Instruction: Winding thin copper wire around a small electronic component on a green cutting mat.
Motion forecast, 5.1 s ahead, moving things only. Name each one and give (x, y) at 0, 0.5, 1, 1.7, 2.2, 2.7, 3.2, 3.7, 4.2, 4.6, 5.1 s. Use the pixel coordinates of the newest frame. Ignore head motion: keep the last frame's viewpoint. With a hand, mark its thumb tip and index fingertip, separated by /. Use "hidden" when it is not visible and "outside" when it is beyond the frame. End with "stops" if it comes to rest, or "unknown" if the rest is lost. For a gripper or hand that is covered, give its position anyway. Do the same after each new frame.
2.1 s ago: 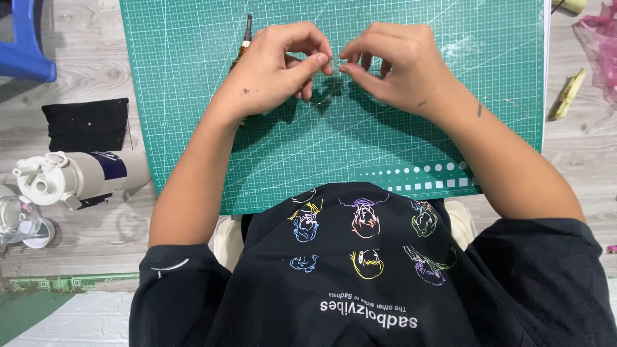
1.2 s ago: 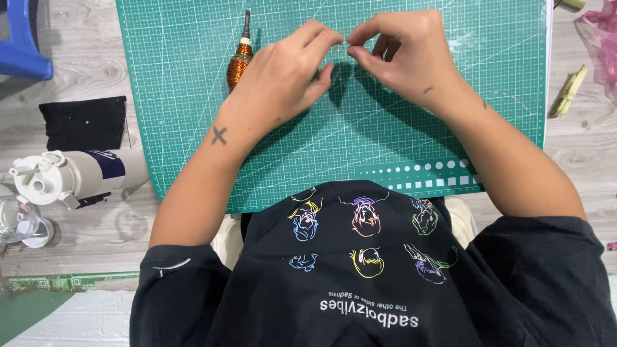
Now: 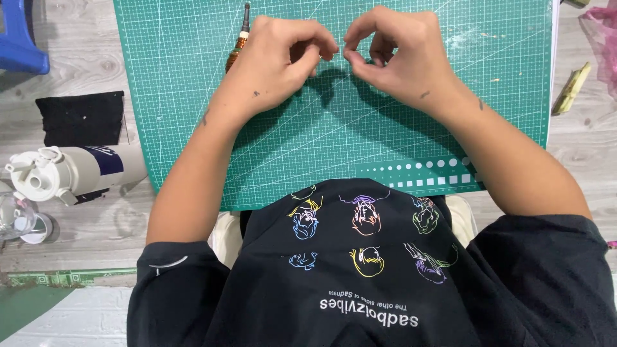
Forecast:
small electronic component: (341, 53) (340, 52) (340, 52) (331, 48) (332, 47) (330, 53) (328, 57) (329, 55) (329, 52) (328, 52) (330, 61)
left hand: (316, 44)/(334, 55) (334, 59)/(337, 55) (334, 68)/(334, 45) (312, 34)/(315, 49) (315, 38)/(315, 48) (314, 44)/(317, 42) (299, 48)/(311, 56) (307, 61)/(307, 56) (314, 55)/(315, 49) stops
right hand: (349, 49)/(351, 47) (348, 48)/(353, 47) (343, 50)/(348, 48) (339, 54)/(345, 47) (340, 56)/(344, 46) (341, 59)/(345, 48) (342, 56)/(342, 49) (342, 58)/(341, 44) (341, 59)/(338, 45) (339, 61)/(340, 45) (348, 54)/(344, 45)

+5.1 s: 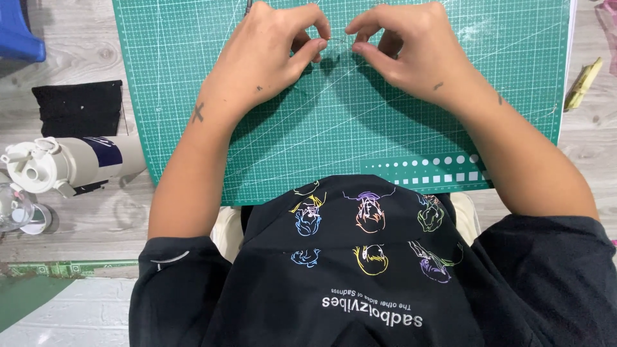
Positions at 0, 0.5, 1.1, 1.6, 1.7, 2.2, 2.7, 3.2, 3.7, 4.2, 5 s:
small electronic component: (338, 52) (336, 53) (324, 63) (338, 58) (337, 58) (346, 49) (376, 39) (402, 41) (393, 48) (395, 45) (402, 38)
left hand: (323, 44)/(322, 41) (318, 47)/(324, 51) (318, 34)/(313, 40) (333, 61)/(319, 52) (329, 57)/(321, 57) (310, 35)/(307, 39) (282, 9)/(275, 14) (289, 21)/outside (351, 12)/(352, 57) outside outside
right hand: (356, 45)/(354, 36) (346, 48)/(346, 40) (340, 54)/(343, 43) (340, 59)/(345, 44) (339, 60)/(344, 46) (355, 39)/(348, 47) (381, 34)/(385, 38) (408, 35)/(413, 42) (404, 44)/(405, 49) (403, 39)/(401, 45) (412, 30)/(413, 36)

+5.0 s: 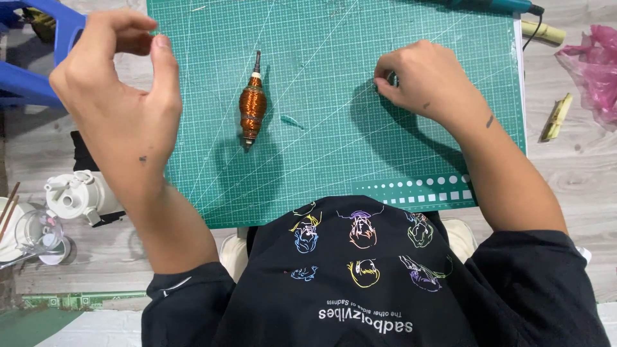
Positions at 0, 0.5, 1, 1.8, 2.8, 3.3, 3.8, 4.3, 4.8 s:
thin copper wire strand: hidden hidden hidden (347, 91) (358, 93) (359, 89) stops
left hand: (159, 40)/(154, 30) (398, 107)/(405, 113) (407, 41)/(387, 17) (347, 73)/(322, 93) (359, 93)/(361, 100) (351, 93)/(349, 88) (353, 86)/(359, 89) stops
right hand: (381, 78)/(384, 82) (391, 79)/(396, 88) (383, 83)/(389, 82) (374, 79)/(372, 81) (374, 87)/(377, 77) (372, 82)/(376, 78) (371, 77)/(373, 72) (368, 82)/(376, 86) (366, 81)/(368, 84)

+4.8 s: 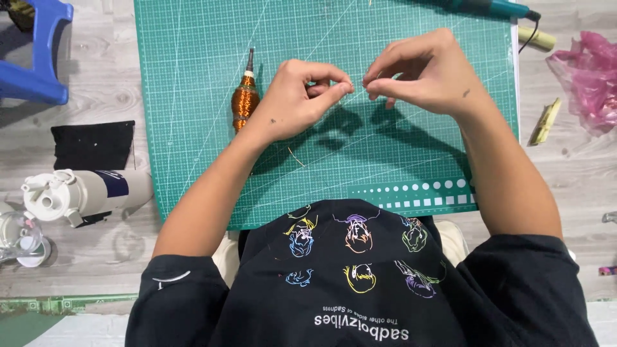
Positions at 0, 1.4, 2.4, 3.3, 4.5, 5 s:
left hand: (350, 87)/(353, 94) (346, 90)/(352, 93) (350, 82)/(352, 81) (347, 90)/(340, 82) (348, 75)/(349, 80) (350, 72)/(350, 79)
right hand: (365, 84)/(367, 87) (351, 89)/(355, 82) (359, 84)/(351, 79) (363, 70)/(355, 68) (358, 101)/(364, 101) (358, 84)/(362, 87)

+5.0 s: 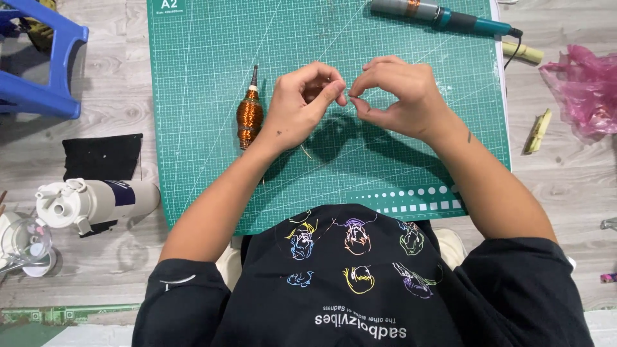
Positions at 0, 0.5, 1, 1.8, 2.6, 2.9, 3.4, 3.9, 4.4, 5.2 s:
thin copper wire strand: (347, 94) (345, 91) (345, 91) (344, 83) (339, 86) (331, 81) (313, 118) (327, 120) (324, 132) (349, 91)
left hand: (344, 84)/(345, 90) (342, 83)/(341, 91) (342, 84)/(341, 91) (340, 84)/(339, 86) (337, 81)/(337, 86) (329, 76)/(330, 79) (291, 50)/(296, 60) (290, 48)/(294, 53) (298, 52)/(301, 59) (349, 94)/(348, 77)
right hand: (352, 95)/(356, 97) (352, 95)/(351, 96) (353, 90)/(354, 93) (356, 80)/(349, 81) (373, 71)/(355, 47) (347, 103)/(331, 73) (367, 74)/(363, 76) (366, 69)/(371, 69) (360, 70)/(371, 71) (350, 83)/(355, 78)

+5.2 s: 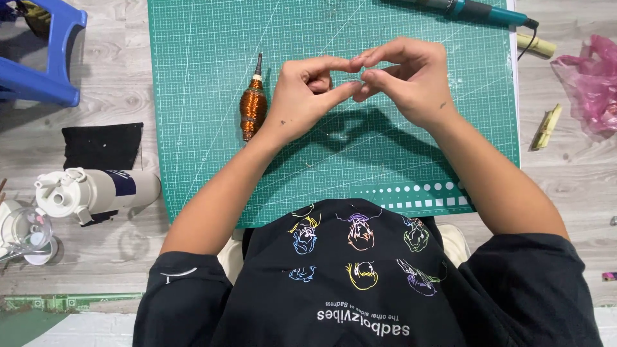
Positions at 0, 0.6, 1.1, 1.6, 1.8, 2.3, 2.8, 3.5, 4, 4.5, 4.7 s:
thin copper wire strand: (359, 82) (363, 79) (366, 85) (363, 83) (358, 80) (362, 73) (349, 47) (345, 43) (349, 80) (359, 80) (376, 53)
left hand: (358, 85)/(358, 68) (355, 80)/(360, 81) (357, 84)/(362, 92) (354, 77)/(360, 87) (353, 74)/(357, 84) (350, 70)/(360, 76) (323, 49)/(336, 54) (305, 39)/(310, 45) (344, 77)/(346, 87) (358, 82)/(361, 88) (347, 80)/(350, 46)
right hand: (360, 74)/(365, 69) (377, 67)/(377, 69) (376, 78)/(374, 80) (370, 78)/(390, 83) (371, 72)/(366, 38) (385, 57)/(373, 70) (421, 25)/(411, 38) (448, 27)/(438, 40) (427, 70)/outside (344, 97)/(345, 64) (377, 60)/(378, 54)

